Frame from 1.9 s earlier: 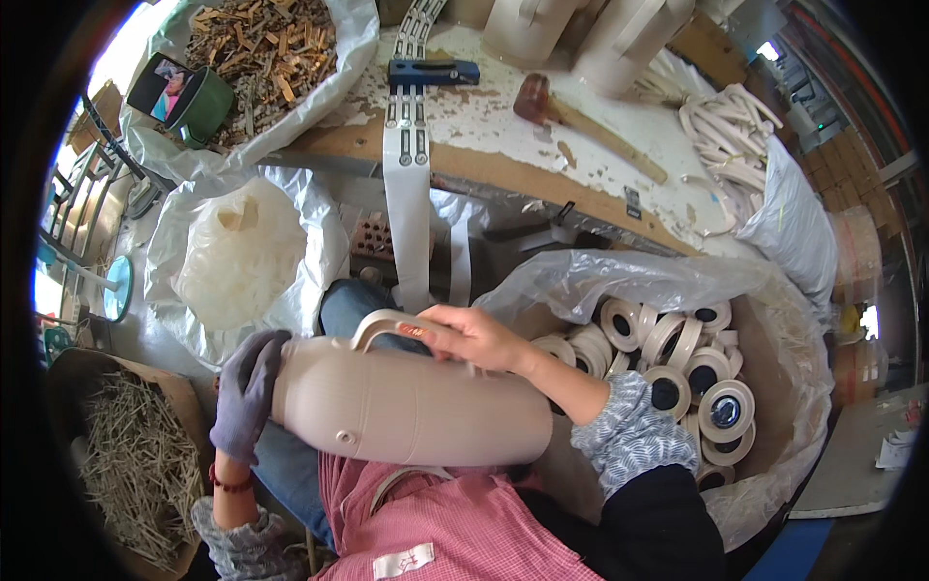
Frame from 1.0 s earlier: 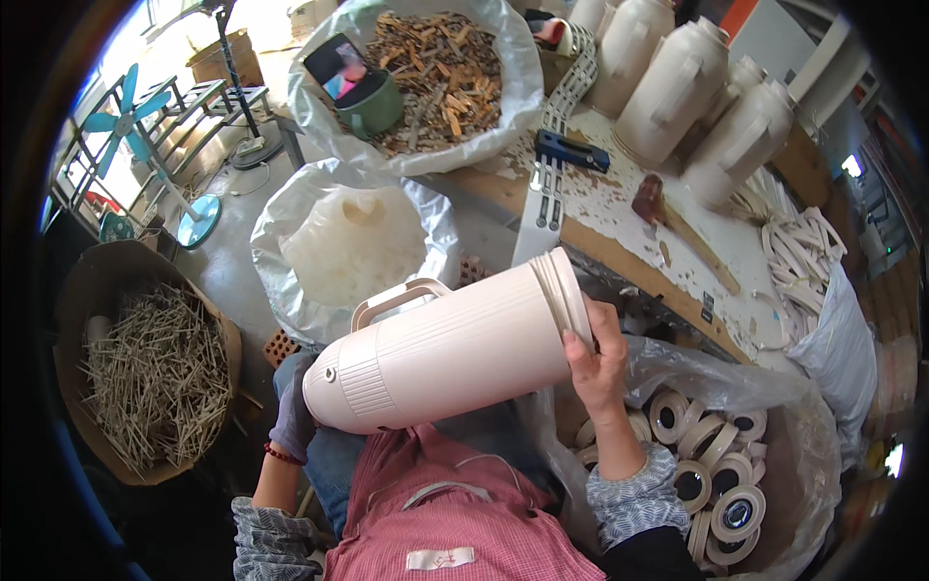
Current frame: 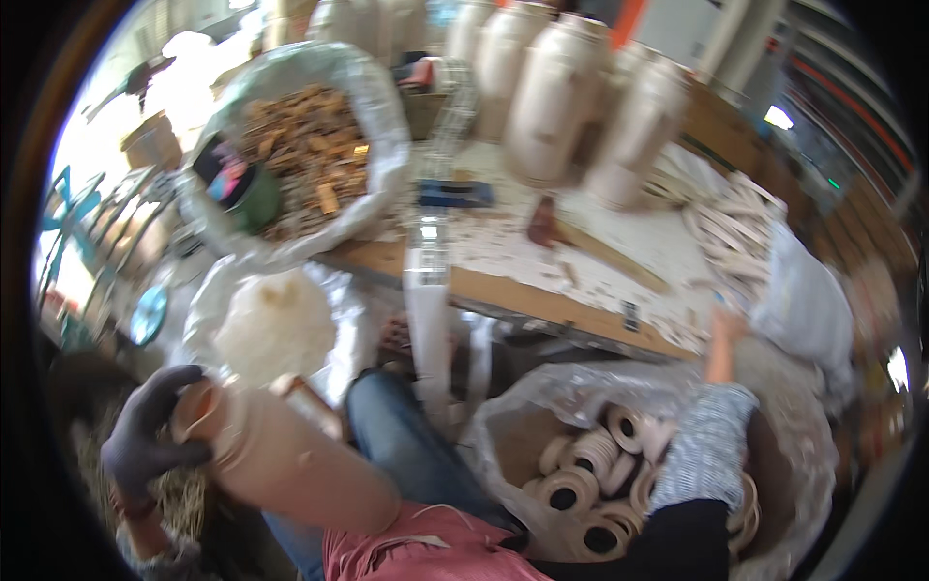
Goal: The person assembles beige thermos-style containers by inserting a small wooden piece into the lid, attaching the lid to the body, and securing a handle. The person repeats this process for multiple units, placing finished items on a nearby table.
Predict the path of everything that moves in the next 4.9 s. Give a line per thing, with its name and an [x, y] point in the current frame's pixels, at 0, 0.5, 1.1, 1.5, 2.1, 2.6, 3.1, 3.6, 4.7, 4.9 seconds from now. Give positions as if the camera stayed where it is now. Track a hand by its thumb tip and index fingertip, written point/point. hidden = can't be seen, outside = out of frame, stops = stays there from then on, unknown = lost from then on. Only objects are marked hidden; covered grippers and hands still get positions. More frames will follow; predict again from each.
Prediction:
beige thermos body: [287, 462] [312, 506] [298, 555] [326, 550] [251, 547] [631, 121] [574, 127] [551, 126] stops
beige U-shaped carry handle: hidden [539, 222] [226, 382] [236, 416] [117, 354] [619, 87] hidden hidden hidden hidden
green cup: [253, 200] [253, 200] [253, 200] [253, 200] [253, 200] [253, 200] [250, 216] [247, 229] [240, 83] [233, 105]
smartphone: [222, 167] [222, 167] [222, 167] [222, 167] [222, 167] [222, 167] hidden hidden [229, 38] [219, 57]
left hand: [199, 476]/[177, 405] [339, 565]/[321, 566] [248, 508]/[236, 475] [294, 531]/[285, 517] [187, 499]/[187, 476] unknown
right hand: [692, 297]/[712, 302] [554, 309]/[546, 295] [331, 476]/[313, 449] [343, 478]/[319, 458] [239, 433]/[222, 391] [691, 153]/[680, 154] [576, 151]/[602, 142] [276, 204]/[275, 192] [242, 81]/[255, 62] [232, 104]/[245, 84]

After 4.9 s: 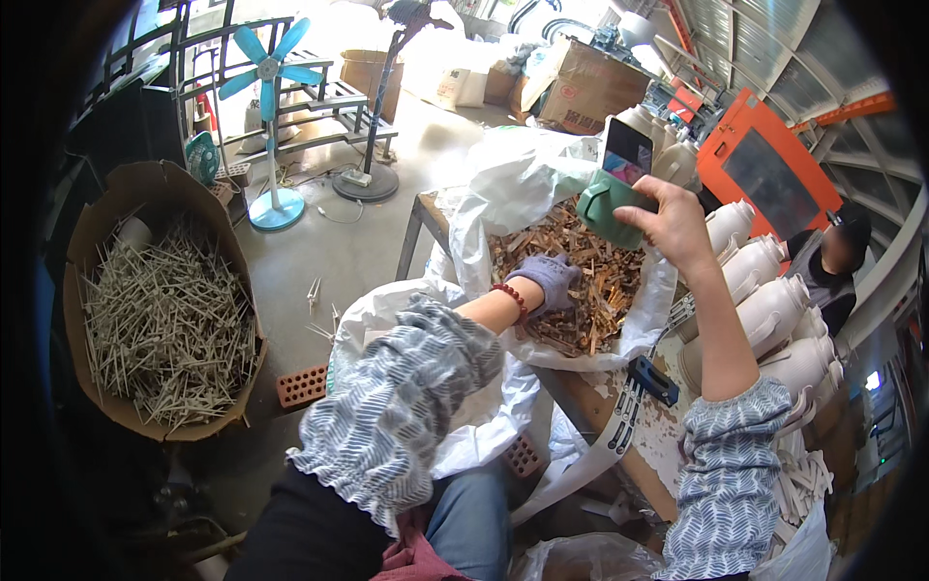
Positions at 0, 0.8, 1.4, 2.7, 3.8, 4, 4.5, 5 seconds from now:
green cup: [613, 211] [531, 249] [539, 269] [537, 246] [536, 255] stops
smartphone: [627, 151] [563, 196] [550, 208] [542, 186] [533, 204] stops
beige thermos body: hidden hidden hidden outside [180, 480] [218, 461] [338, 515] [261, 542]
left hand: [570, 300]/[575, 266] [595, 310]/[588, 294] [591, 422]/[605, 391] [227, 567]/[212, 556] [199, 518]/[194, 517] [255, 549]/[242, 537] [270, 540]/[222, 400] [198, 550]/[183, 530]
right hand: [615, 212]/[628, 199] [529, 255]/[543, 248] [537, 256]/[551, 241] [519, 207]/[572, 185] [524, 287]/[540, 262] [434, 444]/[417, 425] [415, 536]/[422, 500] [428, 404]/[432, 399]

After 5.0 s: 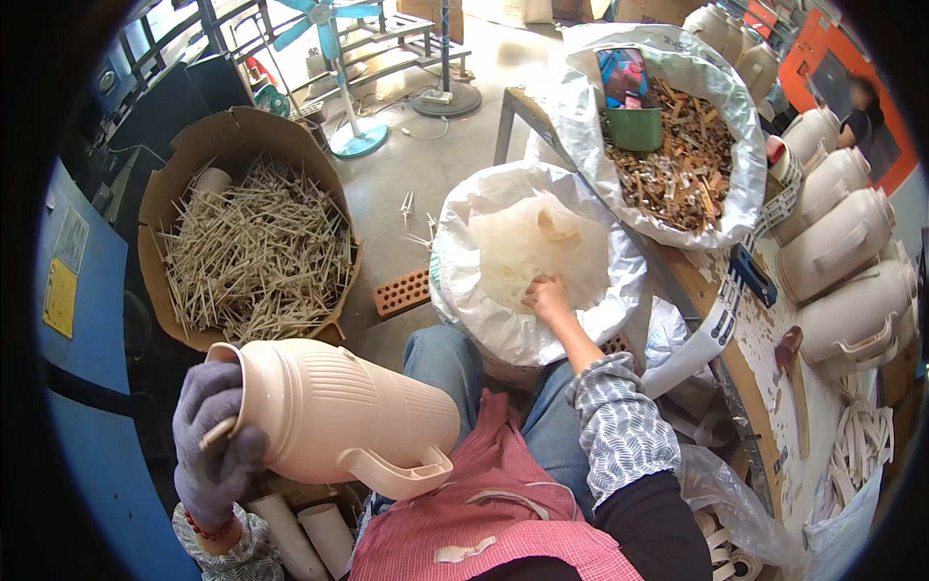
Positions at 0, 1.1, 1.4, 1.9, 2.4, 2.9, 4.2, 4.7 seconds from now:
beige thermos body: [341, 411] [578, 362] [572, 359] [558, 367] [593, 402] [481, 389] [489, 388] [479, 395]
translucent sealing ring: hidden [719, 383] [654, 360] hidden hidden hidden hidden hidden
dark label sticker: hidden hidden hidden hidden hidden hidden [722, 311] [473, 387]
left hand: [264, 424]/[251, 408] [622, 389]/[646, 312] [627, 400]/[651, 314] [598, 421]/[641, 357] [567, 436]/[601, 414] [485, 253]/[454, 250] [449, 333]/[444, 279] [448, 344]/[455, 308]
right hand: [526, 292]/[530, 287] [716, 393]/[696, 391] [647, 379]/[643, 353] [593, 411]/[602, 394] [701, 364]/[693, 351] [718, 306]/[725, 301] [721, 312]/[728, 308] [494, 386]/[498, 381]

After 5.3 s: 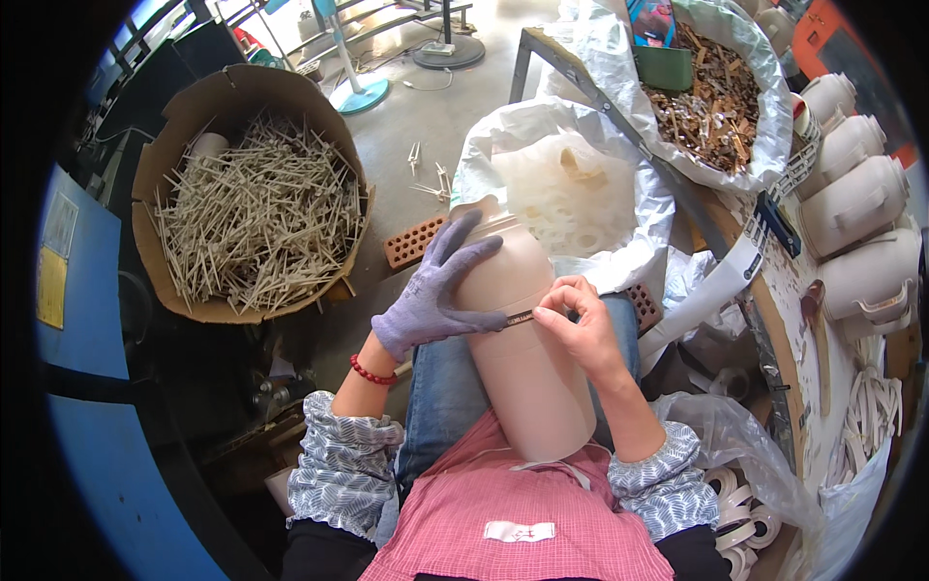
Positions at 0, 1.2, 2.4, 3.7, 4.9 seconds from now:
beige thermos body: [523, 337] [491, 377] [524, 369] [584, 334] [563, 354]
round beige base cap: hidden [686, 490] [642, 338] [692, 295] [678, 342]
left hand: [496, 324]/[497, 242] [422, 335]/[406, 320] [421, 347]/[415, 327] [493, 326]/[472, 301] [474, 316]/[472, 301]
right hand: [532, 317]/[540, 311] [710, 494]/[712, 491] [629, 377]/[640, 338] [698, 322]/[696, 292] [796, 294]/[740, 213]

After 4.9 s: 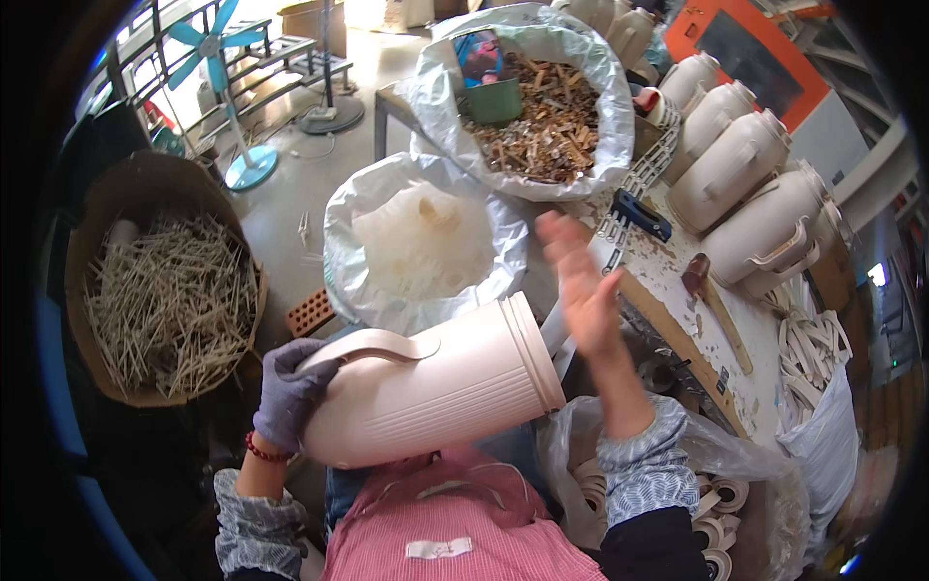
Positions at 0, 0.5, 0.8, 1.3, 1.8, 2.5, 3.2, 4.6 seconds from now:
beige thermos body: [425, 385] [415, 401] [410, 381] [437, 436] [448, 442] [436, 450] [441, 454] [378, 426]
round beige base cap: [534, 352] [516, 338] [548, 372] [560, 417] [572, 419] hidden hidden [500, 465]
small copper-colored trim piece: hidden hidden hidden hidden [551, 128] [413, 372] [416, 384] [385, 412]
left hand: [338, 365]/[336, 353] [328, 348]/[333, 358] [399, 421]/[396, 380] [409, 399]/[412, 376] [419, 397]/[419, 371] [407, 389]/[406, 360] [411, 399]/[415, 381] [377, 433]/[370, 413]
right hand: [624, 274]/[556, 218] [546, 430]/[532, 353] [532, 337]/[526, 338] [564, 138]/[563, 134] [549, 117]/[549, 115] [429, 374]/[418, 358] [438, 391]/[425, 375] [397, 424]/[376, 403]

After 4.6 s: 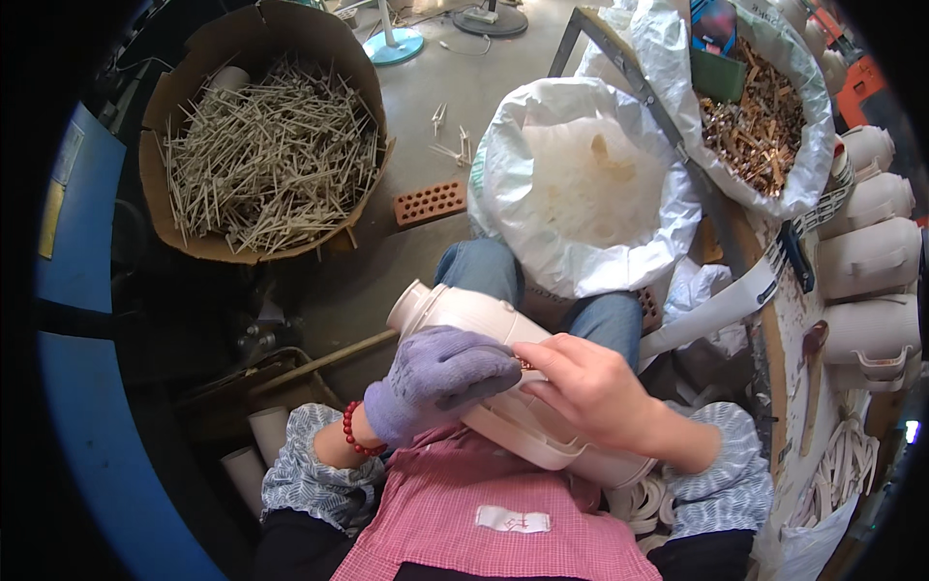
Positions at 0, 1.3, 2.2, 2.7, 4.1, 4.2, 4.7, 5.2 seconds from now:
beige thermos body: [515, 381] [533, 390] [523, 396] [648, 415] [673, 331] [622, 277] [548, 190] [548, 167]
round beige base cap: [636, 472] [669, 417] [662, 428] hidden [679, 462] hidden hidden hidden
small copper-colored trim piece: [524, 363] [505, 445] [490, 458] [677, 376] hidden hidden hidden hidden
left hand: [507, 386]/[514, 364] [461, 452]/[497, 429] [460, 461]/[487, 434] [539, 368]/[570, 305] [691, 166]/[686, 173] [661, 125]/[654, 133] [562, 139]/[549, 131] [568, 130]/[557, 127]
right hand: [531, 381]/[519, 351] [522, 459]/[516, 445] [507, 480]/[505, 461] [686, 398]/[681, 364] [819, 343]/[846, 360] [833, 345]/[850, 380] [841, 368]/[851, 370] [842, 377]/[838, 383]

